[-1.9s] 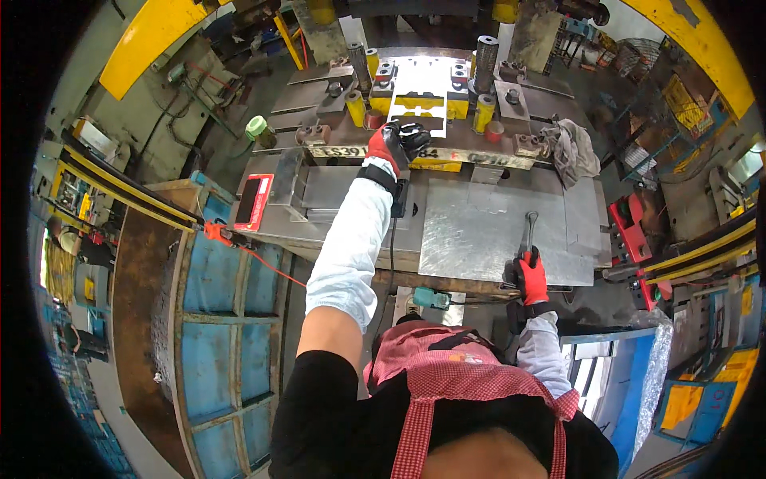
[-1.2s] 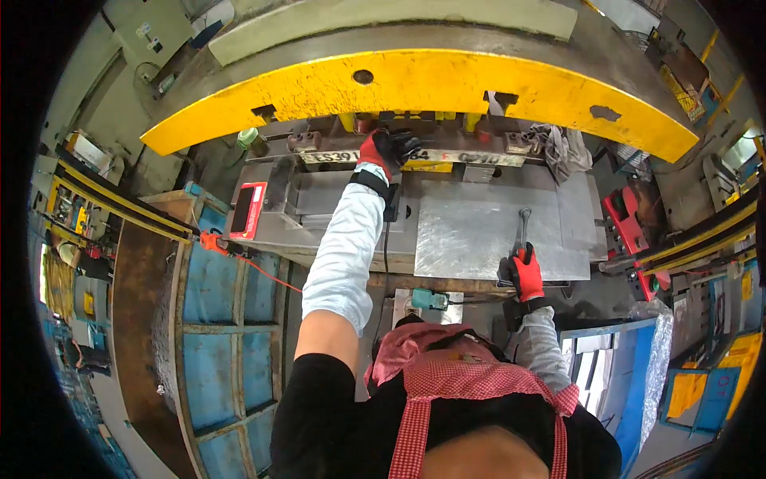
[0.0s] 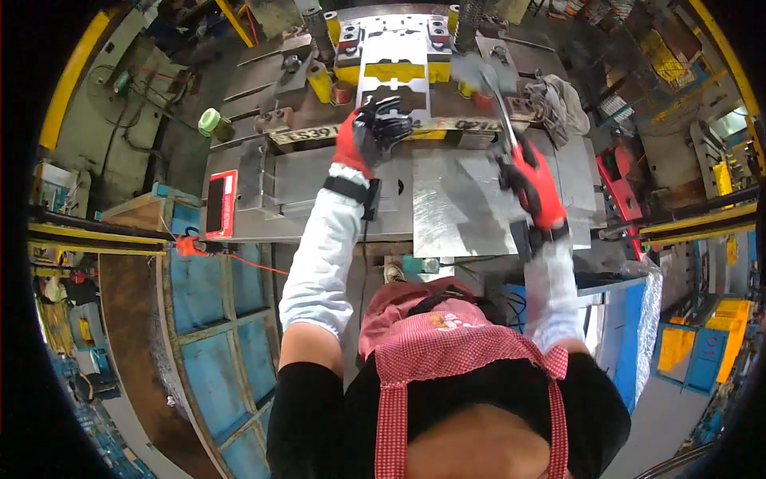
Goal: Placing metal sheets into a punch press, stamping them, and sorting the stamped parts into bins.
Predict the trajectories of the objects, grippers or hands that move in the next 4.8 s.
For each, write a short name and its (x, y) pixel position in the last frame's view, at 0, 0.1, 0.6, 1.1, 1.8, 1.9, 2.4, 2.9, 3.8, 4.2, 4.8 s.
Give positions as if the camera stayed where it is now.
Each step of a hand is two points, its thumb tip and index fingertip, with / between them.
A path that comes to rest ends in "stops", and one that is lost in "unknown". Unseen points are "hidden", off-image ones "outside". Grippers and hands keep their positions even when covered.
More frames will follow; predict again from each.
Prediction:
metal sheet with punched cutouts: (394, 72) (387, 91) (232, 289) hidden hidden hidden hidden hidden hidden hidden hidden
long-handled metal pickup tool: (503, 117) (518, 176) (499, 187) (431, 183) (439, 184) (438, 184) (398, 157) (402, 210) (460, 126) (462, 118) (522, 206)
rectangular metal sheet: (314, 177) (314, 177) (314, 177) (314, 177) (314, 177) (314, 177) (314, 177) (316, 212) (408, 63) (396, 64) (395, 63)
small stamped metal part: (482, 74) (498, 132) hidden hidden hidden hidden hidden hidden hidden hidden hidden
left hand: (367, 101)/(393, 99) (353, 125)/(380, 121) (240, 345)/(240, 337) (164, 305)/(167, 298) (281, 335)/(278, 331) (281, 334)/(282, 326) (331, 263)/(333, 249) (333, 233)/(349, 230) (365, 93)/(380, 85) (372, 93)/(390, 89) (368, 90)/(384, 86)
right hand: (508, 160)/(506, 135) (519, 205)/(516, 183) (504, 217)/(502, 213) (452, 217)/(447, 211) (457, 221)/(451, 200) (457, 223)/(452, 197) (417, 181)/(415, 170) (444, 242)/(433, 204) (471, 170)/(469, 166) (481, 165)/(475, 162) (512, 235)/(515, 224)

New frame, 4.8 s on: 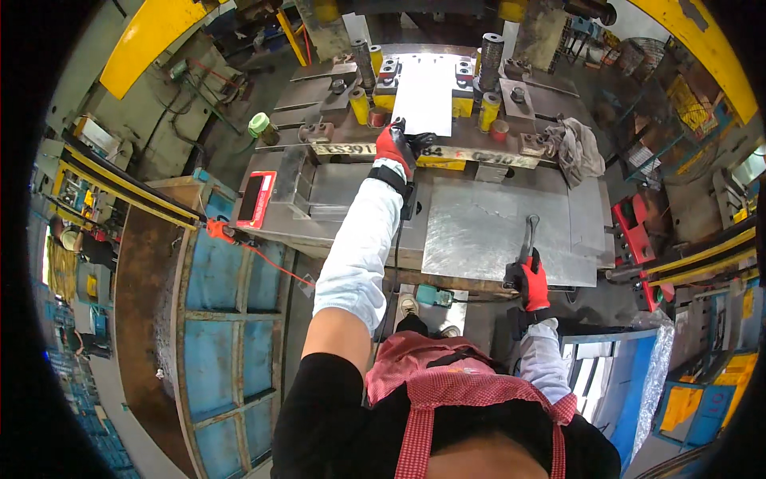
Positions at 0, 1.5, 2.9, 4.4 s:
long-handled metal pickup tool: (530, 238) (532, 240) (508, 223) (524, 238)
rectangular metal sheet: (424, 97) (427, 96) (426, 85) (426, 81)
left hand: (399, 118)/(413, 117) (396, 118)/(409, 118) (408, 104)/(422, 103) (386, 250)/(382, 232)
right hand: (518, 264)/(523, 256) (522, 264)/(528, 248) (509, 252)/(507, 252) (515, 262)/(516, 259)

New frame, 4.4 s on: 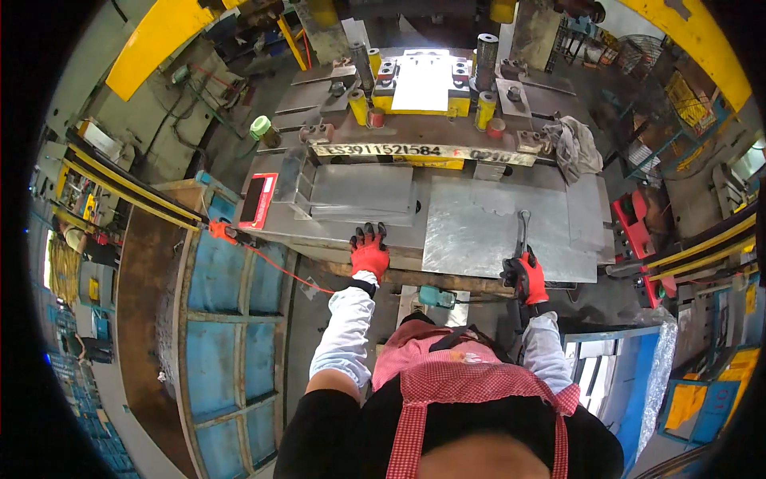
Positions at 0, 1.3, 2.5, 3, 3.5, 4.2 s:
long-handled metal pickup tool: (523, 235) (491, 144) (530, 209) (450, 222) (437, 93) (528, 232)
rectangular metal sheet: (423, 81) (423, 81) (388, 125) (418, 206) (415, 94) (419, 97)
left hand: (386, 250)/(382, 232) (395, 247)/(388, 228) (346, 143)/(348, 133) (380, 141)/(394, 137) (394, 124)/(422, 128) (400, 119)/(419, 119)
right hand: (514, 259)/(516, 256) (494, 184)/(493, 170) (522, 248)/(532, 222) (476, 259)/(473, 224) (448, 111)/(442, 111) (521, 258)/(521, 251)

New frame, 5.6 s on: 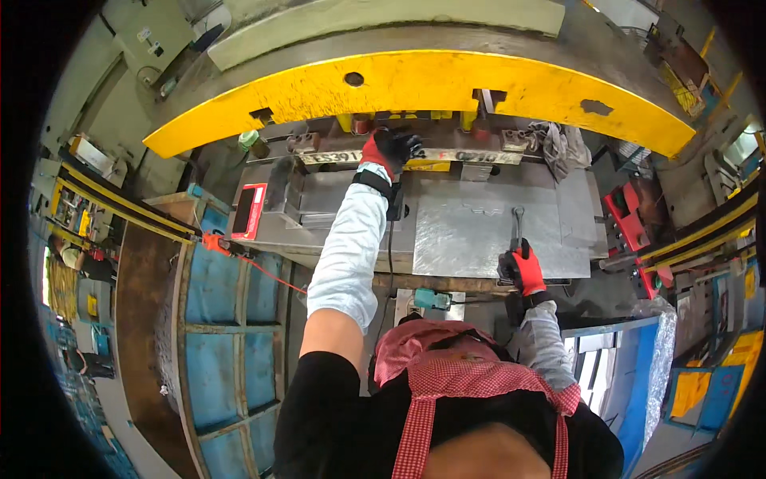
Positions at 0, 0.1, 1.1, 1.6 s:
long-handled metal pickup tool: (518, 230) (526, 231) (432, 77) (517, 209)
left hand: (387, 122)/(410, 126) (394, 122)/(418, 125) (404, 126)/(428, 131) (376, 162)/(388, 161)
right hand: (512, 254)/(515, 247) (517, 254)/(520, 248) (436, 96)/(430, 92) (518, 239)/(516, 218)

